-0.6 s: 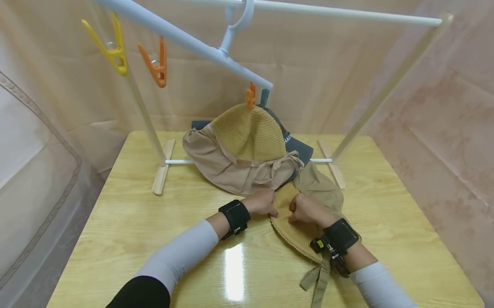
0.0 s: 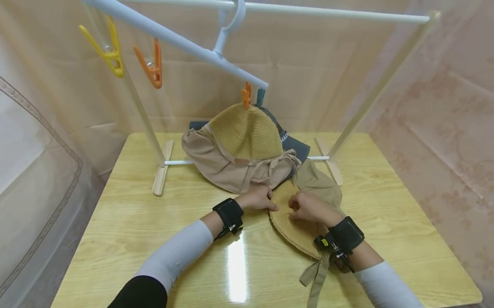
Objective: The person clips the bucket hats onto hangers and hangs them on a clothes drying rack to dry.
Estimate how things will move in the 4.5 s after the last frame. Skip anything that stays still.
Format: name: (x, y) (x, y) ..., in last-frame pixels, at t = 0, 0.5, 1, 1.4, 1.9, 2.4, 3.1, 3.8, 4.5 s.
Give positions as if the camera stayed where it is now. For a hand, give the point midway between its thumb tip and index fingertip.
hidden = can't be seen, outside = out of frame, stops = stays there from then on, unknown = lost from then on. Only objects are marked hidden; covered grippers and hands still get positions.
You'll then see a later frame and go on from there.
yellow woven bucket hat with khaki brim and ties: (305, 222) (305, 223) (305, 224) (306, 224) (306, 226) (304, 229) (304, 231) stops
left hand: (273, 204) (277, 199) (284, 205) (283, 208) (283, 206) (280, 194) (274, 199) (276, 198) (278, 200)

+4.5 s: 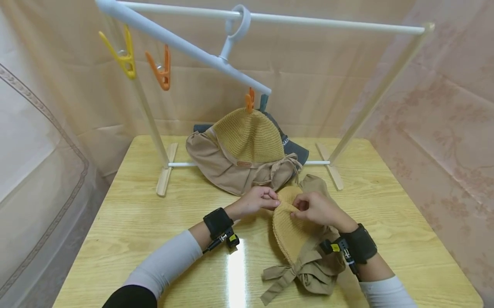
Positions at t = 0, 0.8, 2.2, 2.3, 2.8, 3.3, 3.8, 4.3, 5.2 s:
yellow woven bucket hat with khaki brim and ties: (303, 235) (303, 236) (291, 233) (290, 233) (288, 236) (289, 237) (287, 236) (280, 230) (252, 219)
left hand: (279, 203) (280, 204) (280, 194) (279, 193) (278, 194) (271, 205) (275, 200) (276, 195) (261, 180)
right hand: (293, 213) (291, 211) (297, 187) (294, 187) (282, 193) (282, 195) (284, 191) (287, 185) (272, 174)

